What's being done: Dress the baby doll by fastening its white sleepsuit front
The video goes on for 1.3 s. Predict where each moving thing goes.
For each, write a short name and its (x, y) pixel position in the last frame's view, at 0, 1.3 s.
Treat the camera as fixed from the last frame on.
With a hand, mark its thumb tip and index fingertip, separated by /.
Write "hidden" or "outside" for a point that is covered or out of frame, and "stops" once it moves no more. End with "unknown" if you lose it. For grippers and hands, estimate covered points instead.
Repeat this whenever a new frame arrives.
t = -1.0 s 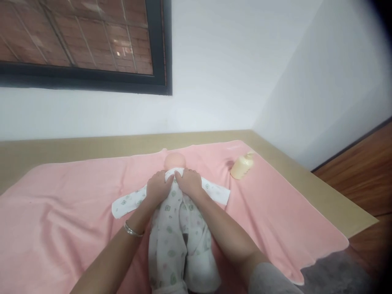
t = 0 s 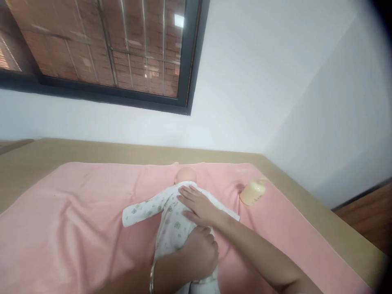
right hand: (184, 213)/(178, 195) (182, 198)/(177, 186)

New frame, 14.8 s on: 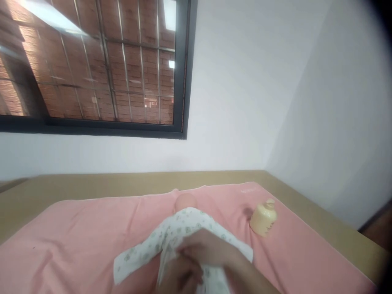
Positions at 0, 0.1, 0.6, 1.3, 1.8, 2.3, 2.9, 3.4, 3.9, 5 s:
white patterned baby sleepsuit: (191, 260) (193, 261) (192, 265) (194, 269) (193, 269) (191, 267) (189, 266) (189, 266) (191, 262) (192, 264)
left hand: (194, 252)/(197, 262) (188, 230)/(189, 241) (185, 215)/(179, 220) (185, 221)/(182, 226) (185, 225)/(182, 230) (183, 227)/(179, 232) (183, 218)/(181, 226) (183, 217)/(178, 226) (184, 218)/(182, 227) (185, 215)/(181, 221)
right hand: (189, 243)/(179, 240) (200, 214)/(192, 215) (192, 219)/(195, 230) (193, 217)/(196, 226) (194, 215)/(198, 226) (193, 216)/(196, 227) (192, 220)/(196, 229) (192, 218)/(196, 229) (194, 214)/(197, 228) (190, 213)/(196, 219)

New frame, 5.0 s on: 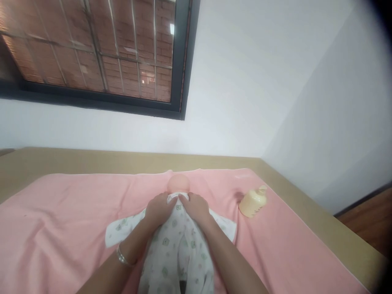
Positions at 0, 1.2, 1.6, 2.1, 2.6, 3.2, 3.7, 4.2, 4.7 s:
left hand: (175, 196)/(171, 201) (176, 196)/(171, 201) (175, 197)/(171, 202) (173, 200)/(172, 206) (174, 202)/(170, 206) (173, 208)/(170, 206) (169, 208)/(167, 211) (175, 206)/(172, 211) (174, 207)/(172, 210)
right hand: (181, 194)/(187, 200) (182, 194)/(187, 201) (182, 201)/(185, 206) (183, 198)/(186, 209) (185, 202)/(188, 207) (186, 196)/(189, 206) (184, 196)/(187, 205) (185, 196)/(188, 206) (187, 197)/(189, 207)

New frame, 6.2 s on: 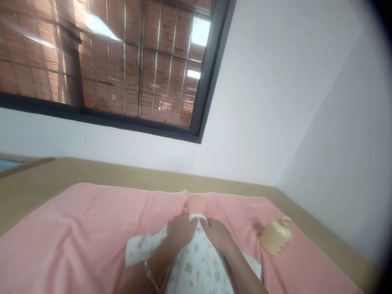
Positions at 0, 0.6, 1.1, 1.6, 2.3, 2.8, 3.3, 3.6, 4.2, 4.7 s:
white patterned baby sleepsuit: (198, 265) (198, 262) (198, 255) (197, 261) (199, 259) (198, 263) (198, 268) (200, 267) (203, 279) (201, 279)

